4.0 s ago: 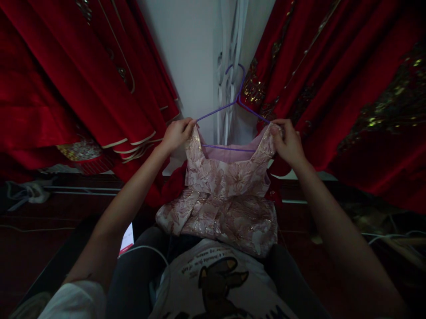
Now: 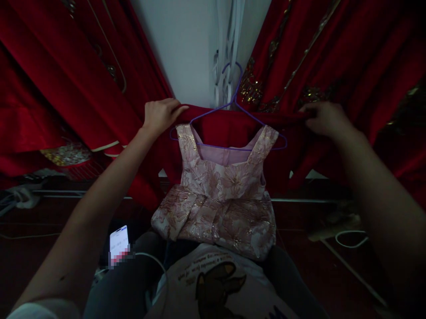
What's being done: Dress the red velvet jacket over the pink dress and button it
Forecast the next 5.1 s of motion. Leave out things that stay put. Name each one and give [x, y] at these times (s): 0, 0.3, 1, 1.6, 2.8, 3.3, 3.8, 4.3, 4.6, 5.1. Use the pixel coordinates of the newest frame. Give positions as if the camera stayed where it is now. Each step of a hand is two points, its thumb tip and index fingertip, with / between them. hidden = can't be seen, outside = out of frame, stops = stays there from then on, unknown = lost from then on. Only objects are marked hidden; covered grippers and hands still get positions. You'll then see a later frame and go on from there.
red velvet jacket: [230, 129] [230, 136] [225, 150] [230, 153] [230, 151] [231, 150] [230, 151] [231, 152] [233, 154] [232, 161]
left hand: [186, 109]/[178, 109] [178, 130]/[168, 128] [218, 159]/[218, 153] [220, 158]/[223, 150] [228, 159]/[227, 156] [228, 158]/[228, 158] [228, 155]/[227, 155] [223, 150]/[222, 154] [228, 151]/[235, 154] [210, 174]/[216, 177]
right hand: [308, 123]/[297, 116] [321, 149]/[319, 133] [228, 182]/[224, 174] [228, 166]/[229, 153] [233, 156]/[232, 147] [232, 158]/[232, 147] [232, 160]/[235, 143] [231, 181]/[232, 150] [265, 173]/[262, 163] [216, 195]/[215, 183]

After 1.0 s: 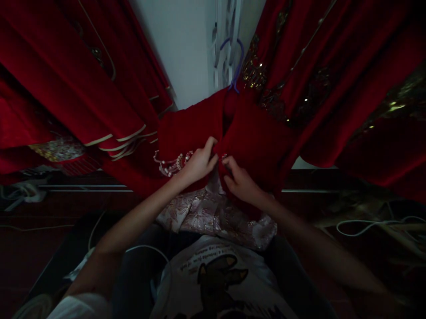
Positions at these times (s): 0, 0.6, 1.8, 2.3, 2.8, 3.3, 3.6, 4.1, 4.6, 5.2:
red velvet jacket: [226, 142] [232, 144] [232, 142] [232, 142] [232, 142] [233, 143] [234, 146] [233, 153] stops
left hand: [219, 151]/[219, 144] [220, 149]/[223, 141] [229, 150]/[228, 148] [230, 150]/[229, 149] [229, 147]/[229, 146] [223, 142]/[223, 145] [229, 142]/[236, 145] [210, 167]/[216, 170] [213, 176]/[211, 180] [199, 163]/[199, 157]
right hand: [229, 175]/[225, 167] [230, 158]/[230, 144] [234, 148]/[233, 137] [233, 149]/[234, 138] [233, 152]/[237, 134] [232, 174]/[234, 141] [269, 165]/[266, 154] [216, 189]/[215, 176] [210, 181]/[218, 175] [215, 174]/[206, 173]

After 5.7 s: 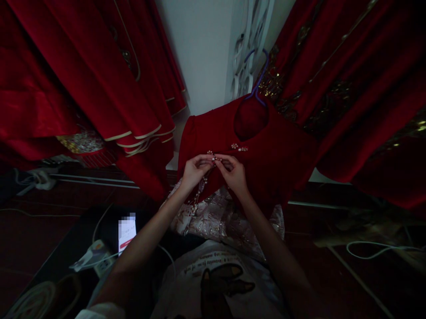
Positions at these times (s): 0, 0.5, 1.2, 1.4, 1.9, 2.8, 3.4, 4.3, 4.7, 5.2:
left hand: [215, 165]/[214, 158] [217, 162]/[214, 156] [215, 159]/[213, 157] [212, 166]/[213, 158] [214, 191]/[209, 170] [212, 191]/[207, 173] [210, 190]/[211, 185] [208, 187]/[208, 182] [200, 177]/[202, 175] [212, 188]/[210, 187]
right hand: [218, 162]/[216, 156] [220, 156]/[218, 152] [218, 154]/[216, 151] [222, 158]/[217, 154] [223, 186]/[224, 180] [219, 191]/[224, 186] [218, 187]/[219, 185] [219, 186]/[216, 186] [232, 182]/[228, 180] [217, 188]/[216, 186]

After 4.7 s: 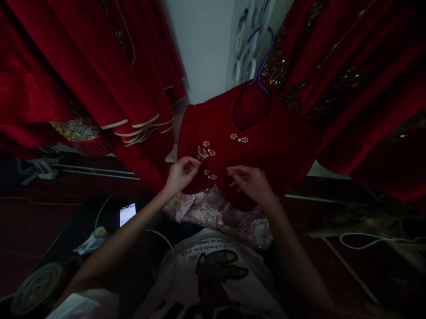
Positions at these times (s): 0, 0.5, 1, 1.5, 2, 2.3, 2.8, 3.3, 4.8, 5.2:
pink brocade dress: [213, 209] [213, 209] [213, 209] [213, 209] [213, 209] [213, 209] [213, 209] [213, 209] [213, 209] [230, 188]
red velvet jacket: [243, 150] [242, 150] [242, 150] [242, 150] [244, 150] [249, 149] [249, 149] [249, 151] [240, 127] [177, 170]
left hand: [197, 167]/[200, 165] [210, 179]/[207, 178] [206, 157]/[207, 153] [210, 153]/[212, 152] [227, 146]/[230, 141] [243, 140]/[242, 135] [243, 137]/[240, 136] [242, 143]/[242, 143] [195, 115]/[194, 124] [187, 116]/[190, 113]
right hand: [229, 172]/[226, 170] [214, 179]/[213, 177] [219, 188]/[218, 185] [223, 189]/[221, 187] [234, 198]/[230, 197] [248, 204]/[237, 192] [254, 198]/[244, 184] [252, 193]/[242, 181] [316, 112]/[309, 133] [316, 132]/[312, 127]

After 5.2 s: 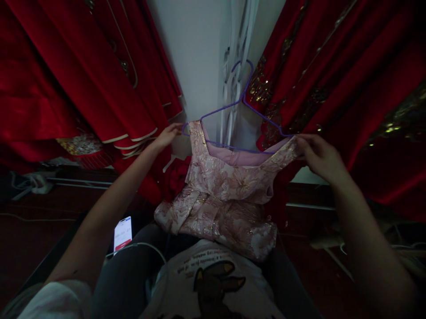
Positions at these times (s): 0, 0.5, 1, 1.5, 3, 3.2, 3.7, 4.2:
pink brocade dress: [225, 197] [223, 196] [221, 207] [223, 206] [224, 194] stops
left hand: [183, 130]/[186, 126] [183, 127]/[183, 126] [222, 165]/[219, 164] [217, 157]/[214, 157] [182, 133]/[183, 136] [169, 136]/[170, 141] [175, 128]/[175, 136] [177, 130]/[175, 139]
right hand: [298, 142]/[294, 138] [306, 146]/[304, 135] [275, 171]/[273, 168] [313, 165]/[314, 157] [285, 127]/[281, 121] stops

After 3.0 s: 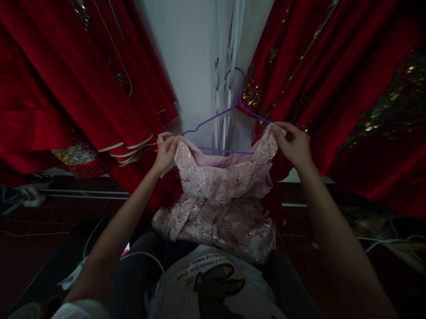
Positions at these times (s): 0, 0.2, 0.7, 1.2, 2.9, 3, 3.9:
red velvet jacket: [170, 186] [170, 186] [170, 186] [170, 186] hidden [171, 187] [184, 132]
left hand: [177, 139]/[179, 142] [165, 142]/[166, 147] [170, 134]/[171, 142] [172, 137]/[171, 145] unknown
right hand: [275, 130]/[272, 125] [273, 129]/[271, 125] [274, 129]/[271, 125] [272, 130]/[270, 126] [271, 135]/[272, 137] [271, 135]/[273, 137] [273, 132]/[277, 137]

